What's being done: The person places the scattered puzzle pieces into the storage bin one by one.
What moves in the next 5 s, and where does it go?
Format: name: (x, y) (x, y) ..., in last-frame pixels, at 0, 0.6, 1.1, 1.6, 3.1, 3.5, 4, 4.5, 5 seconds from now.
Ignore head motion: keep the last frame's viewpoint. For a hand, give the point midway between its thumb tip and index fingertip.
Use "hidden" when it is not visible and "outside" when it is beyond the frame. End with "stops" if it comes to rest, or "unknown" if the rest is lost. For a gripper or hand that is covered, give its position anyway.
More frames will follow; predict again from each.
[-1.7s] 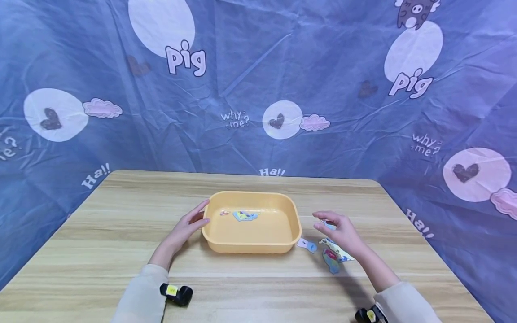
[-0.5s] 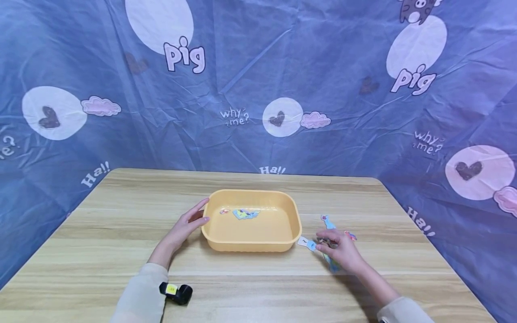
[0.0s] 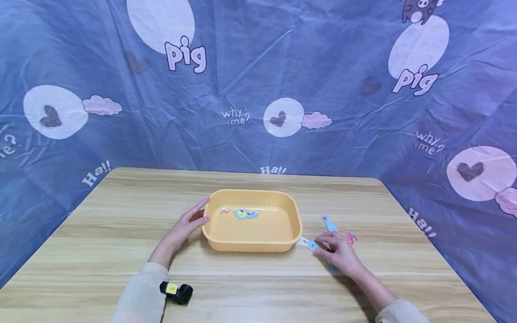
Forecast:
blue and white rectangular puzzle piece: (309, 243) (309, 243) (308, 243) (309, 243) (315, 231) (315, 222) (313, 209) (308, 201) (297, 195)
right hand: (321, 249) (318, 250) (319, 250) (320, 248) (327, 236) (327, 227) (325, 213) (319, 204) (307, 200)

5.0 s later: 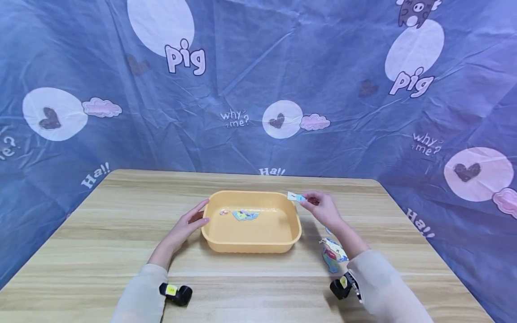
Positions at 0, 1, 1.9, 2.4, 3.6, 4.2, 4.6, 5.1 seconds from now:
blue and white rectangular puzzle piece: (296, 196) (274, 195) (264, 201) (265, 204) (267, 209) (268, 211) stops
right hand: (307, 201) (283, 199) (272, 205) (272, 207) (276, 213) (280, 216) stops

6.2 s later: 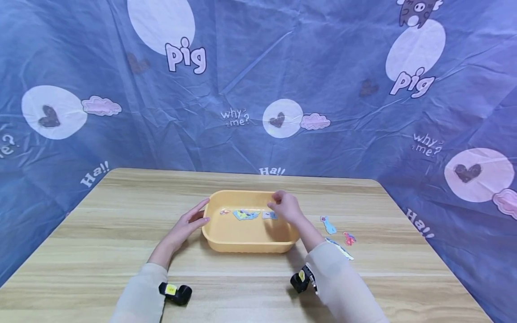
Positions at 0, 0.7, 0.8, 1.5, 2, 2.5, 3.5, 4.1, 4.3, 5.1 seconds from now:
right hand: (275, 203) (293, 193) (298, 193) (331, 208) (338, 219) (340, 226) (339, 232) (340, 231) stops

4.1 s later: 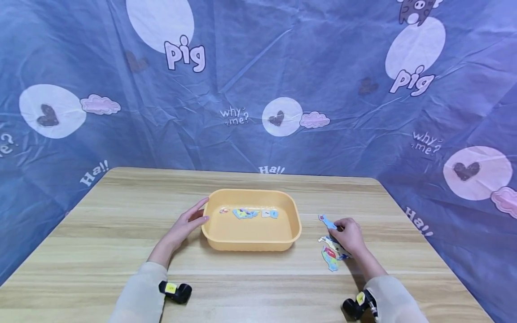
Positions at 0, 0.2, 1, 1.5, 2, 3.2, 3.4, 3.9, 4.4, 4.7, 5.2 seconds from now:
blue dress-shaped puzzle piece with black back: (327, 223) (327, 222) (330, 218) (326, 211) (322, 199) (271, 230) stops
right hand: (340, 229) (340, 229) (341, 226) (338, 217) (333, 205) (286, 195) (283, 198) (279, 203) (270, 214) (269, 223) (273, 232)

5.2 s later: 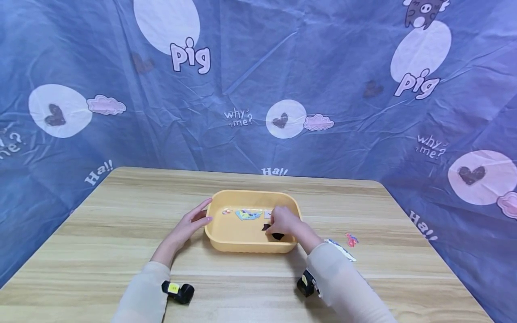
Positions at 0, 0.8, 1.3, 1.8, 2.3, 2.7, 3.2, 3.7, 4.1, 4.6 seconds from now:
blue dress-shaped puzzle piece with black back: (273, 232) (272, 232) (259, 222) (257, 215) (255, 212) (251, 208) (248, 209) (243, 209) (239, 212) (234, 215)
right hand: (276, 234) (276, 232) (264, 224) (258, 213) (259, 209) (255, 207) (251, 207) (249, 208) (249, 211) (244, 216)

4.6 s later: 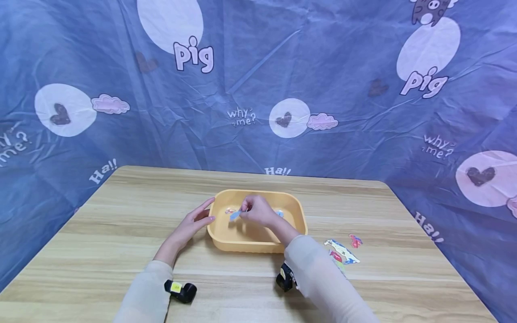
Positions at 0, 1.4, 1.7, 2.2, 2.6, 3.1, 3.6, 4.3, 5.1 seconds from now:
blue dress-shaped puzzle piece with black back: (237, 214) (229, 224) stops
right hand: (247, 216) (234, 225) (234, 227) (234, 225) (243, 214) (278, 200) (329, 210) (363, 240) (364, 244)

